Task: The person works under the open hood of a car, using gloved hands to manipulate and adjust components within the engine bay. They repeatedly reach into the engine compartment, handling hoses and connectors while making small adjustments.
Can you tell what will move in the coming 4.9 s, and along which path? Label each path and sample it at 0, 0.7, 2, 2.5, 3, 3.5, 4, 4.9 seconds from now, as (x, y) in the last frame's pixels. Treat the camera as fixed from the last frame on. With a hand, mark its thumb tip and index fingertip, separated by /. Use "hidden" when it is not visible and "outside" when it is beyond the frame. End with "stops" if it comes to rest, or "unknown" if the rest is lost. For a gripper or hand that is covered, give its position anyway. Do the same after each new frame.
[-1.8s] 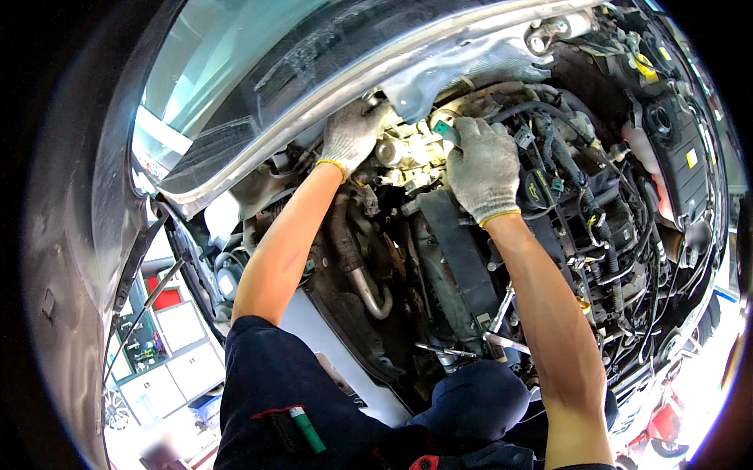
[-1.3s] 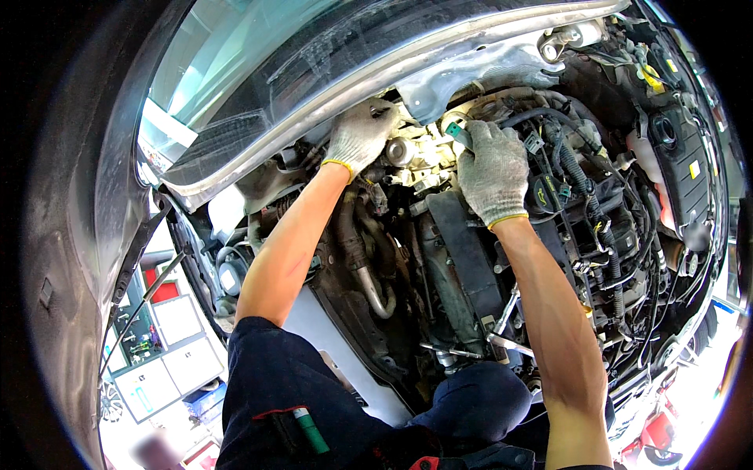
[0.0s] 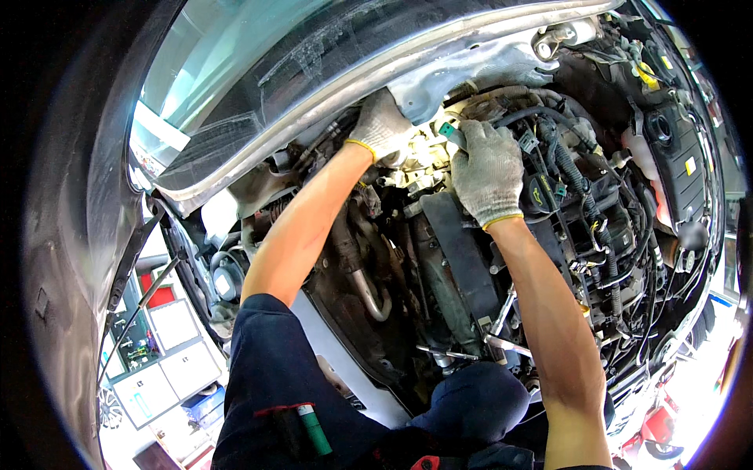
small green flashlight: (452, 133) (452, 136) (449, 136) (451, 135) (453, 136) (454, 134) (449, 136) (398, 139)
silver combination wrench: hidden (373, 110) hidden (376, 110) (371, 117) hidden hidden (378, 158)
left hand: (418, 112)/(405, 99) (387, 115)/(373, 115) (432, 103)/(440, 79) (399, 112)/(390, 109) (395, 112)/(381, 123) (432, 117)/(426, 112) (402, 113)/(387, 116) (401, 157)/(409, 161)
right hand: (459, 152)/(463, 134) (458, 152)/(463, 134) (463, 151)/(468, 135) (462, 151)/(466, 136) (461, 151)/(465, 134) (468, 151)/(468, 131) (459, 151)/(463, 135) (410, 184)/(424, 128)

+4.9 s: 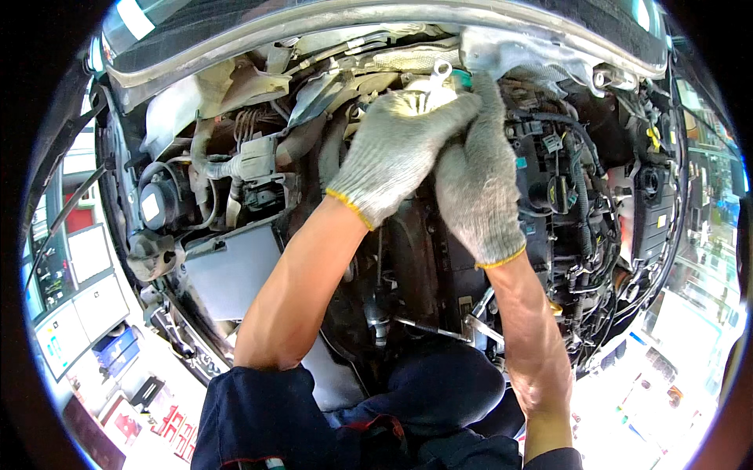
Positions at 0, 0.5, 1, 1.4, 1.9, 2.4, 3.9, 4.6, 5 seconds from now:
small green flashlight: (461, 81) (375, 34) (396, 50) (412, 47) (389, 26) (388, 20) (377, 16) (370, 16) (366, 14)
silver combination wrench: (432, 89) (331, 47) (354, 58) (370, 50) (347, 44) (354, 40) (343, 34) (336, 35) (335, 36)
left hand: (472, 100)/(458, 107) (370, 34)/(381, 79) (407, 52)/(403, 86) (411, 54)/(399, 103) (396, 30)/(400, 69) (385, 24)/(386, 77) (375, 27)/(378, 70) (368, 26)/(372, 76) (377, 16)/(380, 69)
right hand: (450, 132)/(485, 84) (465, 84)/(488, 67) (500, 54)/(488, 40) (483, 53)/(486, 36) (454, 42)/(458, 29) (457, 63)/(467, 44) (425, 81)/(446, 41) (437, 82)/(453, 42) (444, 75)/(465, 44)

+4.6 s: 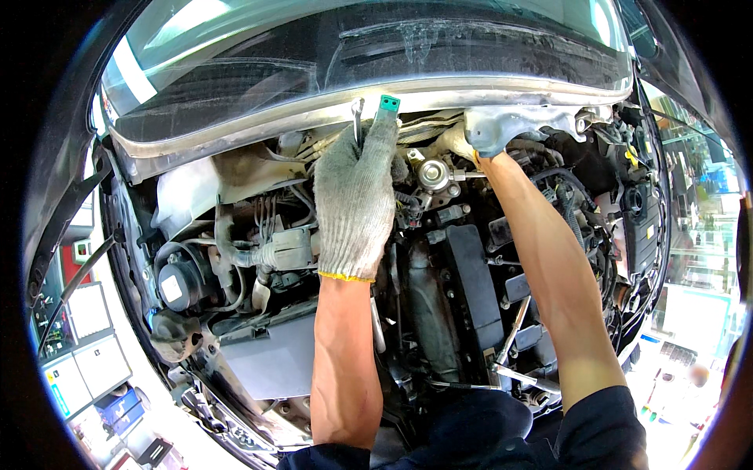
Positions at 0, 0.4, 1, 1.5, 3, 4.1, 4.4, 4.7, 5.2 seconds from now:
small green flashlight: (388, 107) (387, 107) (391, 104) (375, 107) (465, 165) (437, 151) (433, 151) stops
silver combination wrench: (358, 127) (358, 129) (362, 127) (347, 129) (427, 157) (400, 149) stops
left hand: (388, 119)/(393, 167) (400, 112)/(401, 160) (396, 112)/(405, 159) (387, 116)/(393, 164) (449, 160)/(428, 204) (433, 158)/(408, 201) (431, 157)/(408, 199) (430, 155)/(410, 196) (425, 154)/(403, 193)
right hand: (434, 152)/(445, 108) (438, 142)/(453, 107) (444, 147)/(458, 116) (441, 143)/(455, 107) (445, 131)/(454, 97) (449, 122)/(454, 109) (446, 122)/(453, 108) (449, 114)/(457, 106) (445, 112)/(449, 101)

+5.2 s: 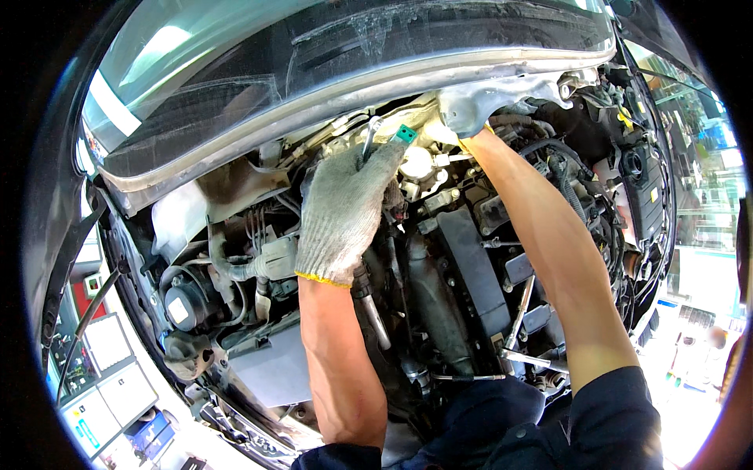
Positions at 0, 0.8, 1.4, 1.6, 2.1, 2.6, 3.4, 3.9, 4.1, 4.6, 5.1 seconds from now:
small green flashlight: (405, 136) (425, 129) (404, 131) (399, 131) (402, 132) (418, 132) (389, 134) (389, 133) (412, 129) (420, 128) (401, 133)
silver combination wrench: (368, 141) (388, 132) (368, 138) (362, 139) (367, 138) (382, 136) (355, 142) (355, 141) (377, 135) (384, 134) (365, 140)
left hand: (398, 144)/(385, 187) (406, 140)/(389, 187) (398, 139)/(383, 189) (394, 142)/(380, 189) (397, 139)/(386, 184) (418, 141)/(400, 186) (397, 139)/(379, 189) (394, 141)/(382, 188) (415, 140)/(402, 184) (417, 137)/(402, 181) (404, 136)/(389, 183)
right hand: (424, 98)/(428, 86) (432, 99)/(436, 91) (431, 101)/(434, 88) (429, 100)/(432, 88) (432, 104)/(436, 90) (437, 110)/(443, 96) (425, 97)/(427, 88) (427, 118)/(434, 99) (430, 115)/(436, 97) (428, 103)/(435, 92) (416, 93)/(416, 84)

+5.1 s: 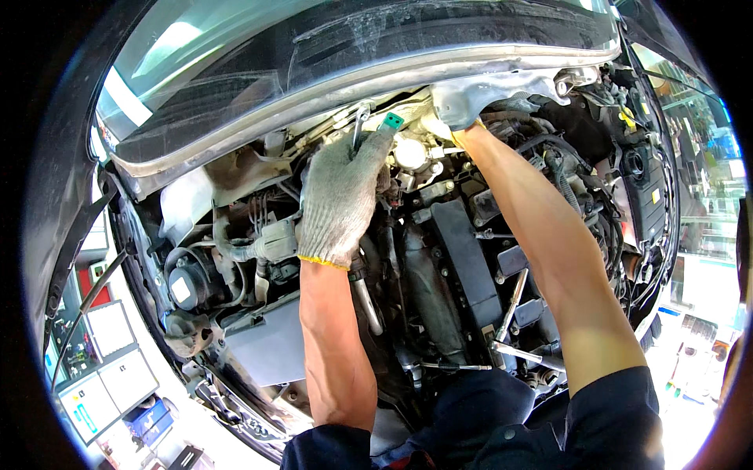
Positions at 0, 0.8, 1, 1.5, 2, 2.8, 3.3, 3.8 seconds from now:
small green flashlight: (392, 123) (359, 132) (385, 128) (401, 127) (396, 125) (399, 120) (419, 113) (368, 126)
silver combination wrench: (358, 130) (329, 143) (349, 142) (365, 140) (367, 138) (371, 131) (389, 119) (344, 136)
left hand: (393, 126)/(381, 172) (365, 139)/(356, 177) (390, 134)/(381, 170) (399, 135)/(387, 176) (397, 131)/(384, 174) (399, 127)/(383, 177) (402, 125)/(384, 171) (380, 129)/(367, 179)
right hand: (418, 88)/(418, 80) (433, 80)/(419, 75) (457, 74)/(439, 65) (431, 80)/(423, 69) (432, 86)/(429, 74) (430, 101)/(437, 88) (433, 91)/(431, 82) (436, 82)/(420, 76)

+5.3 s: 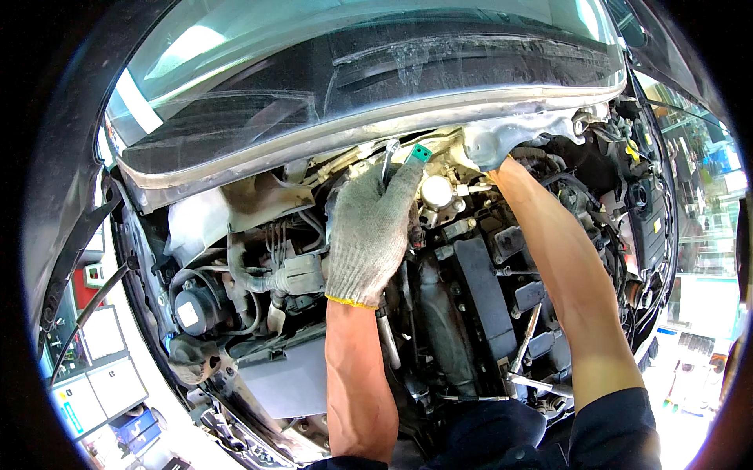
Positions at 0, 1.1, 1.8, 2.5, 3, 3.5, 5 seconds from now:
small green flashlight: (420, 155) (409, 141) (201, 406) (175, 426) (355, 465) (349, 254) (429, 152)
silver combination wrench: (387, 163) (375, 166) outside outside hidden hidden hidden
left hand: (422, 164)/(406, 209) (416, 157)/(403, 180) (208, 421)/(217, 412) (197, 443)/(195, 421) outside/(367, 442) (387, 278)/(364, 258) (417, 170)/(397, 156)
right hand: (446, 121)/(444, 109) (494, 173)/(506, 168) (609, 394)/(612, 378) (608, 411)/(609, 403) unknown

